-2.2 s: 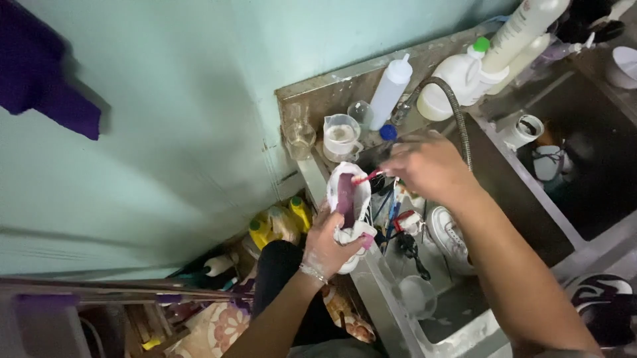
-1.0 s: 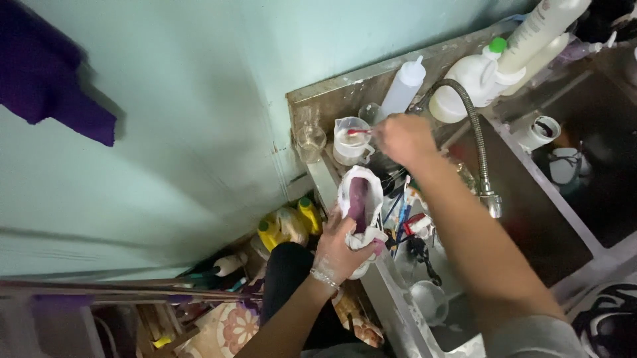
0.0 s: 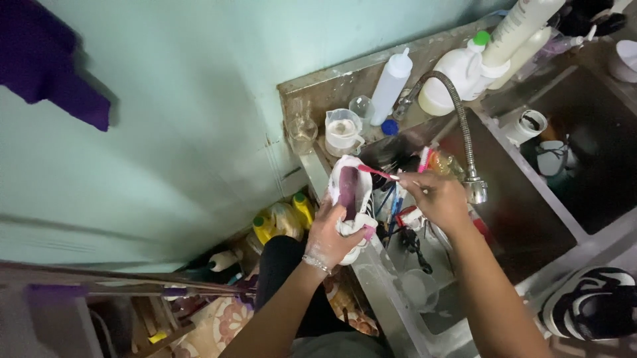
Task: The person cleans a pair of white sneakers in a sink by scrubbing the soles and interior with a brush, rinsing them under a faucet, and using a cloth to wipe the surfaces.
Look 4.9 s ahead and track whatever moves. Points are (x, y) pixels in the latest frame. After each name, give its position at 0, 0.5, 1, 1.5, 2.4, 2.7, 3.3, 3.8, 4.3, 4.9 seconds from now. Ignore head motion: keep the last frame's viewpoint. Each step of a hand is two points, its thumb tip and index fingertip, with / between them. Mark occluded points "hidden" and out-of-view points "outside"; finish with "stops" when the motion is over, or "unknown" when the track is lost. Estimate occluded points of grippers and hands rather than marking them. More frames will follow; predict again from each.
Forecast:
white sneaker with pink swoosh: (351, 206) (351, 207) (347, 203) (399, 202) (469, 234) stops
white sneaker with pink swoosh: (451, 234) (451, 234) (451, 234) (451, 234) (448, 230) (441, 237) (451, 239) (453, 243) (461, 252) (445, 243)
red toothbrush: (382, 174) (387, 188) (424, 215) (431, 228) (445, 255) (445, 255) hidden hidden hidden hidden
left hand: (366, 230)/(342, 221) (367, 230)/(344, 220) (367, 229)/(348, 220) (420, 210)/(398, 204) (456, 221)/(446, 217) (416, 252)/(421, 244) (460, 278)/(433, 232) (439, 283)/(432, 239) (436, 275)/(444, 256) (430, 164)/(430, 141)
right hand: (403, 184)/(399, 182) (406, 194)/(405, 193) (440, 233)/(436, 231) (431, 268)/(435, 262) (450, 241)/(452, 243) (449, 228)/(450, 226) (472, 249)/(470, 248) (479, 247)/(464, 240) (466, 244)/(469, 242) (451, 229)/(444, 235)

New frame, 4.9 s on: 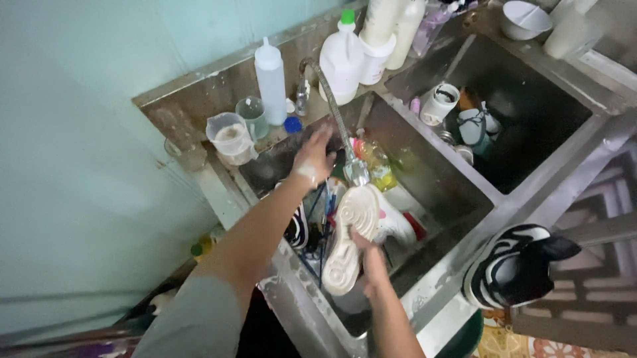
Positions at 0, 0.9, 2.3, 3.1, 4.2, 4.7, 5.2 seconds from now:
white sneaker with pink swoosh: (350, 237) (348, 244) (360, 234) (364, 228) (361, 225) (366, 221) (398, 217)
left hand: (333, 156)/(330, 133) (326, 221)/(332, 222) (352, 221)/(350, 205) (343, 214)/(346, 203) (350, 216)/(347, 206) (356, 208)/(351, 204) (357, 218)/(359, 212)
right hand: (344, 221)/(355, 227) (334, 217)/(352, 219) (357, 230)/(381, 220) (357, 230)/(382, 219) (348, 236)/(372, 220) (360, 223)/(384, 211) (396, 211)/(412, 210)

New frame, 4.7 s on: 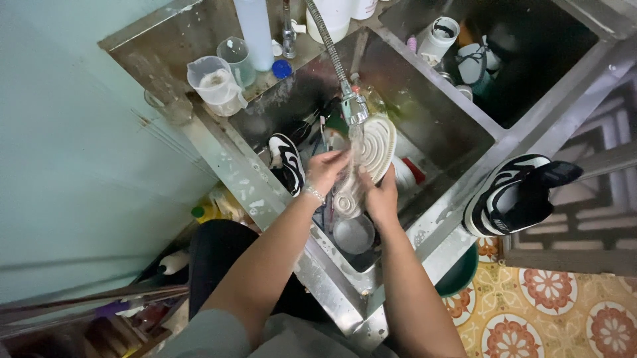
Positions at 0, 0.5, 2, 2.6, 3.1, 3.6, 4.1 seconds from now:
white sneaker with pink swoosh: (365, 163) (399, 155) (404, 147) (371, 156) (356, 158) (361, 160) (370, 171)
left hand: (355, 152)/(349, 149) (356, 161)/(358, 156) (343, 162)/(358, 155) (334, 101)/(336, 101) (296, 54)/(297, 50) (289, 79)/(297, 52) (373, 216)/(350, 199)
right hand: (360, 164)/(383, 152) (397, 147)/(413, 146) (407, 131)/(418, 138) (373, 142)/(380, 145) (366, 147)/(362, 148) (384, 150)/(363, 154) (395, 159)/(370, 160)

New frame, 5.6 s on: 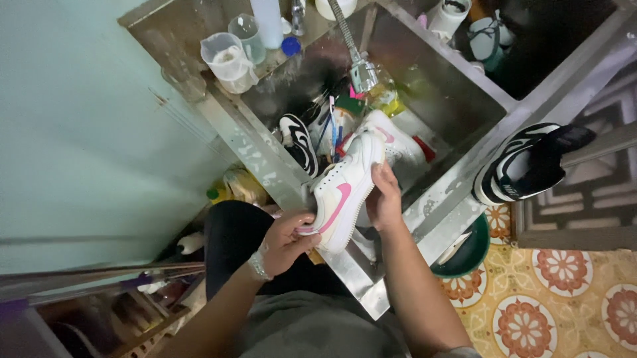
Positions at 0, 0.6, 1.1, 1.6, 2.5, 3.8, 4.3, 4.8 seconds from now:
white sneaker with pink swoosh: (343, 193) (343, 187) (302, 174) (303, 172) (295, 148) (296, 138) (295, 136) (299, 140)
red toothbrush: hidden hidden (343, 179) (352, 159) (367, 123) (408, 70) (416, 83) (382, 42)
left hand: (318, 236)/(313, 220) (319, 234)/(316, 208) (301, 189)/(300, 187) (306, 184)/(302, 183) (294, 159)/(292, 150) (297, 156)/(294, 156) (297, 155)/(288, 136) (300, 157)/(299, 159)
right hand: (374, 164)/(369, 148) (371, 162)/(376, 135) (362, 154)/(366, 155) (342, 177)/(349, 171) (374, 117)/(374, 128) (397, 74)/(404, 74) (433, 69)/(439, 68) (367, 55)/(372, 49)

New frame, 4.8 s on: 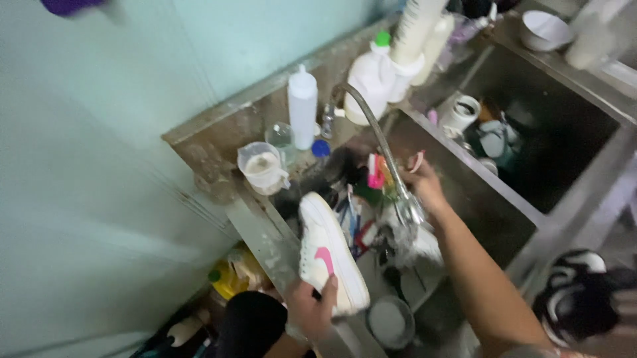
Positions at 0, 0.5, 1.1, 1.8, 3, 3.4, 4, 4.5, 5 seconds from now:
white sneaker with pink swoosh: (329, 255) (327, 251) (330, 251) (328, 254) (369, 317) outside stops
red toothbrush: (416, 163) (364, 122) (414, 121) (286, 138) (438, 319) outside outside (428, 353) outside
left hand: (332, 278)/(328, 274) (329, 270)/(315, 270) (334, 276)/(329, 290) (331, 278)/(331, 259) (364, 328)/(369, 300) outside outside outside outside
right hand: (399, 171)/(404, 166) (352, 125)/(356, 124) (433, 108)/(443, 98) (284, 139)/(284, 136) (450, 340)/(439, 327) outside outside outside outside

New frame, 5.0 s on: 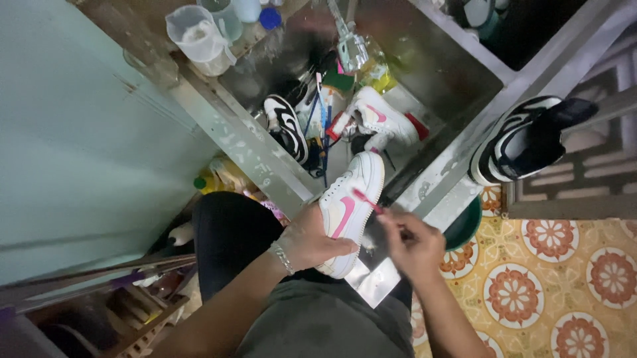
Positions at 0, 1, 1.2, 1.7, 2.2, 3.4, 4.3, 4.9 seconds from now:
white sneaker with pink swoosh: (349, 212) (352, 212) (353, 213) (348, 214) (345, 215) (351, 237) stops
red toothbrush: (374, 207) (364, 210) (367, 209) (369, 231) (406, 208) (408, 200) (399, 220) (381, 234)
left hand: (353, 243)/(346, 214) (353, 248)/(346, 218) (352, 247)/(345, 218) (334, 256)/(345, 238) (337, 259)/(353, 237) (360, 276)/(354, 279) (350, 286)/(352, 293) (353, 288)/(354, 299)
right hand: (379, 215)/(383, 222) (364, 223)/(369, 231) (370, 220)/(374, 229) (383, 234)/(384, 243) (409, 227)/(412, 228) (406, 216)/(413, 217) (403, 237)/(407, 234) (398, 240)/(397, 240)

